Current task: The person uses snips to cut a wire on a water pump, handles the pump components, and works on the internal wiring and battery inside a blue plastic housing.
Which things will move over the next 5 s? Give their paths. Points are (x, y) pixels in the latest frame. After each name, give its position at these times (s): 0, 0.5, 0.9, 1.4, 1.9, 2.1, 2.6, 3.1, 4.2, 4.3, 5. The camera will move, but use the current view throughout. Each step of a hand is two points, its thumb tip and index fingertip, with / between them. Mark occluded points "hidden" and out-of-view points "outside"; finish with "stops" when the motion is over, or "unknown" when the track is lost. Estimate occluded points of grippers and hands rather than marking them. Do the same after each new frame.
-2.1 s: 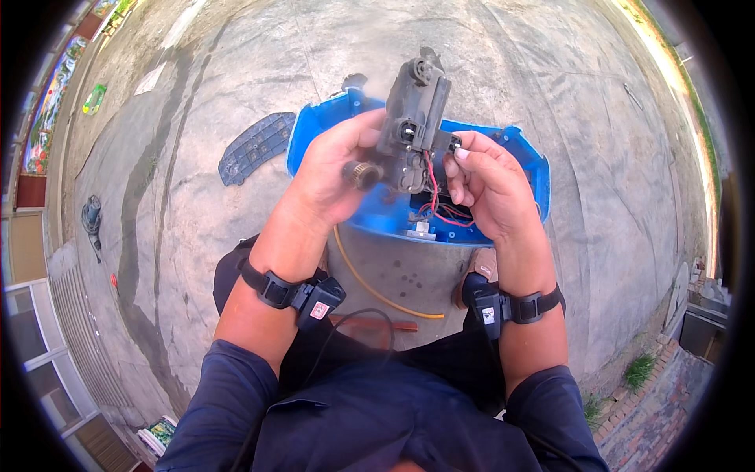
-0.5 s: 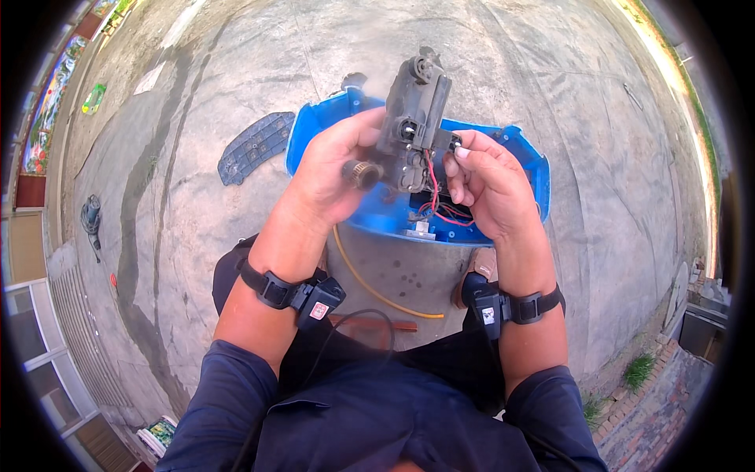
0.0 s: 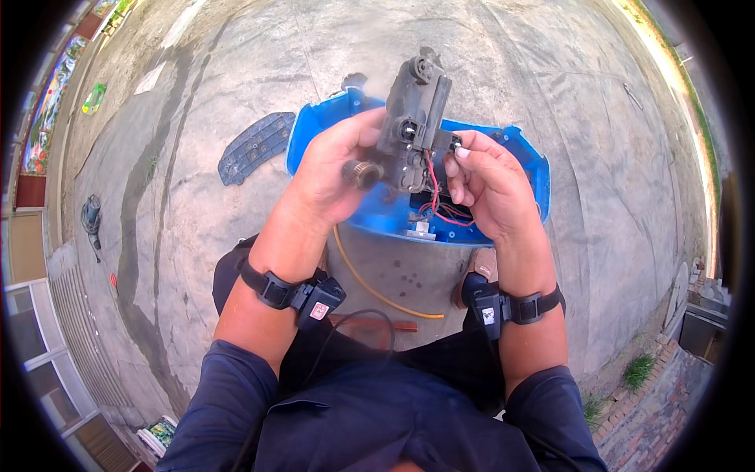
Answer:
black water pump: (413, 124) (413, 123) (415, 123) (434, 123) (450, 131) (457, 136) (461, 141) (479, 143) (511, 151) (512, 154) (502, 163)
left hand: (373, 130)/(412, 113) (376, 131)/(412, 115) (379, 129)/(414, 115) (412, 142)/(431, 111) (432, 168)/(426, 101) (435, 186)/(435, 107) (433, 190)/(436, 109) (452, 192)/(451, 113) (442, 189)/(450, 157) (443, 191)/(450, 158) (457, 214)/(455, 150)
right hand: (461, 151)/(444, 144) (462, 151)/(445, 144) (460, 150)/(443, 137) (464, 149)/(449, 116) (464, 181)/(454, 111) (459, 190)/(459, 118) (458, 197)/(466, 103) (484, 179)/(463, 110) (531, 193)/(496, 107) (530, 196)/(499, 108) (506, 207)/(497, 115)

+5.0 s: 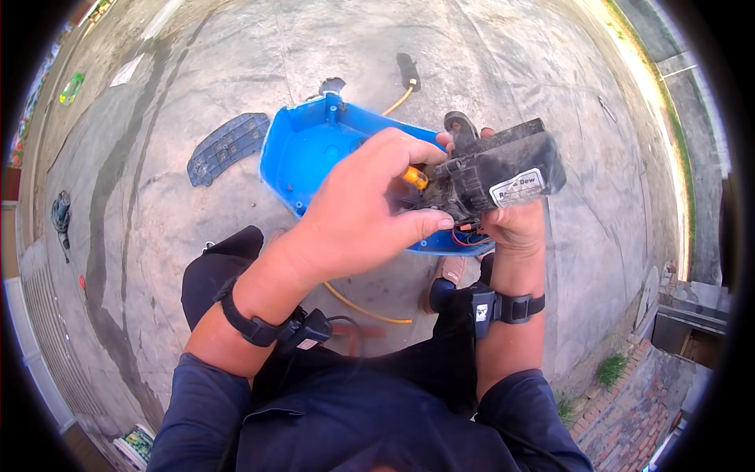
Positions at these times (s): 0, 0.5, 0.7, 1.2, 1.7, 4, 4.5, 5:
black water pump: (486, 175) (464, 139) (465, 140) (465, 127) (456, 130) (495, 130) (439, 149) (369, 169)
left hand: (440, 223)/(442, 161) (425, 186)/(419, 139) (424, 186)/(413, 139) (438, 189)/(411, 146) (433, 142)/(418, 126) (142, 131)/(138, 127) (205, 251)/(199, 250) (243, 244)/(238, 242)
right hand: (488, 218)/(482, 127) (470, 174)/(468, 130) (468, 171)/(465, 124) (453, 152)/(471, 113) (430, 155)/(463, 121) (509, 133)/(489, 115) (451, 153)/(458, 124) (392, 200)/(406, 152)

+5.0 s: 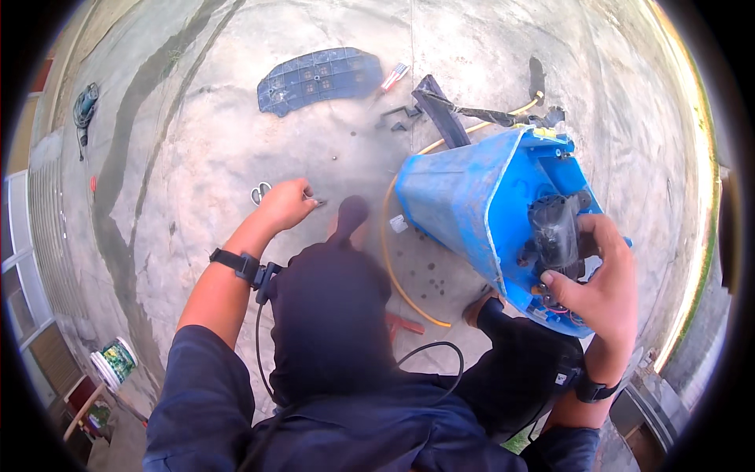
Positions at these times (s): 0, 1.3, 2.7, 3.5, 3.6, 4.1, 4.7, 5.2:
black water pump: (556, 240) (530, 208) (568, 229) (569, 245) stops
blue plastic sprayer housing: (507, 218) (507, 218) (507, 218) (507, 218) (507, 218) (507, 218) (493, 250) (496, 259)
red and black wires: (562, 314) (562, 314) (593, 315) (590, 315) (590, 314) (586, 323) stops
left hand: (311, 204)/(304, 197) (307, 170)/(299, 162) (547, 226)/(556, 195) (547, 261)/(581, 233) (541, 260)/(578, 229) (544, 259)/(579, 227) (557, 267)/(592, 231) (548, 265)/(588, 239)
right hand: (555, 276)/(582, 232) (600, 238)/(602, 202) (588, 304)/(595, 297) (592, 305)/(596, 306) (587, 303)/(595, 301) (581, 291)/(602, 262) (580, 291)/(606, 256) (578, 298)/(603, 262)

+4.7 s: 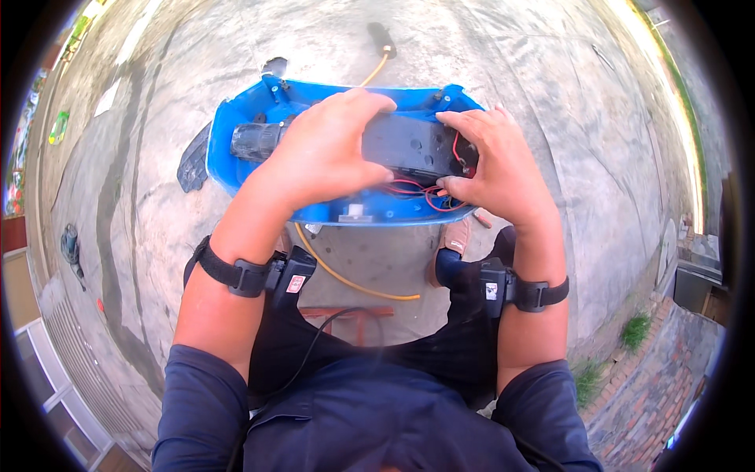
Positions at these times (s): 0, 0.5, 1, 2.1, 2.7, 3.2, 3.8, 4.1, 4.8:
black rectangular battery: (408, 149) (404, 153) (403, 155) (403, 161) (403, 156) (402, 162) (400, 167) (403, 171) (414, 165)
blue plastic sprayer housing: (354, 198) (362, 204) (363, 207) (361, 211) (355, 206) (356, 215) (356, 222) (364, 222) (373, 215)
left hand: (378, 169)/(388, 111) (368, 174)/(385, 120) (368, 173)/(387, 122) (367, 180)/(386, 128) (368, 174)/(384, 124) (366, 182)/(384, 129) (362, 188)/(382, 135) (358, 192)/(379, 139) (371, 188)/(393, 133)
right hand: (453, 179)/(448, 122) (456, 187)/(442, 129) (452, 185)/(444, 136) (449, 188)/(442, 140) (453, 181)/(442, 135) (453, 188)/(442, 139) (452, 196)/(443, 142) (489, 132)/(501, 108) (477, 119)/(468, 112)

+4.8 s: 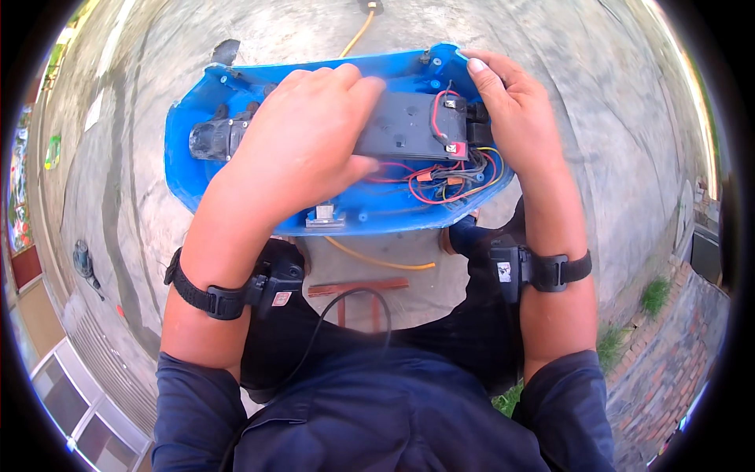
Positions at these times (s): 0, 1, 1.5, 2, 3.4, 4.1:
black rectangular battery: (403, 125) (353, 77) (352, 83) (320, 94) (317, 78) (315, 63)
blue plastic sprayer housing: (360, 189) (378, 163) (376, 152) stops
red and black wires: (446, 179) (446, 179) (446, 179) (457, 142) (474, 131) (459, 123)
left hand: (357, 157)/(374, 90) (316, 138)/(327, 39) (307, 148)/(324, 43) (284, 159)/(286, 52) (284, 134)/(277, 41) (274, 128)/(266, 27)
right hand: (476, 65)/(464, 59) (468, 68)/(457, 59) (470, 59)/(465, 26) (440, 90)/(420, 84) (460, 87)/(441, 61) (448, 85)/(434, 57)

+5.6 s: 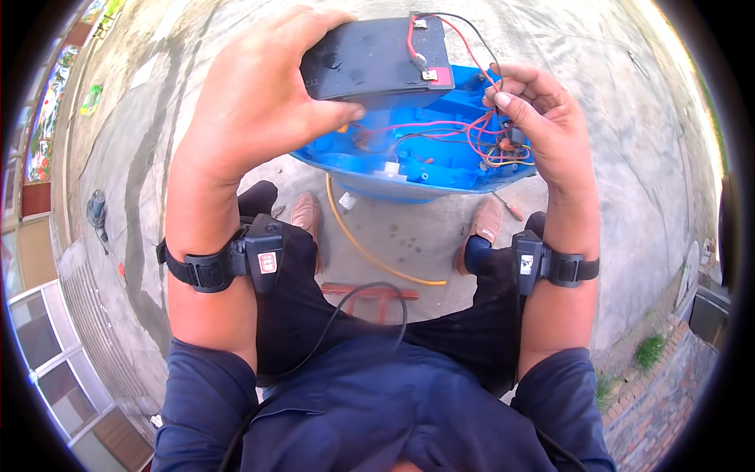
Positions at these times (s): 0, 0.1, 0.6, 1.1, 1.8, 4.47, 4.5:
black rectangular battery: (377, 59) (377, 59) (389, 53) (419, 46) (418, 45) (370, 59) (369, 59)
left hand: (344, 106)/(356, 23) (344, 105)/(355, 23) (356, 97)/(367, 14) (393, 94)/(398, 13) (388, 86)/(393, 4) (337, 97)/(331, 22) (338, 97)/(331, 21)
right hand: (500, 96)/(492, 72) (499, 97)/(492, 72) (500, 96)/(492, 72) (502, 97)/(492, 70) (521, 125)/(513, 99) (510, 147)/(501, 137) (510, 147)/(501, 137)

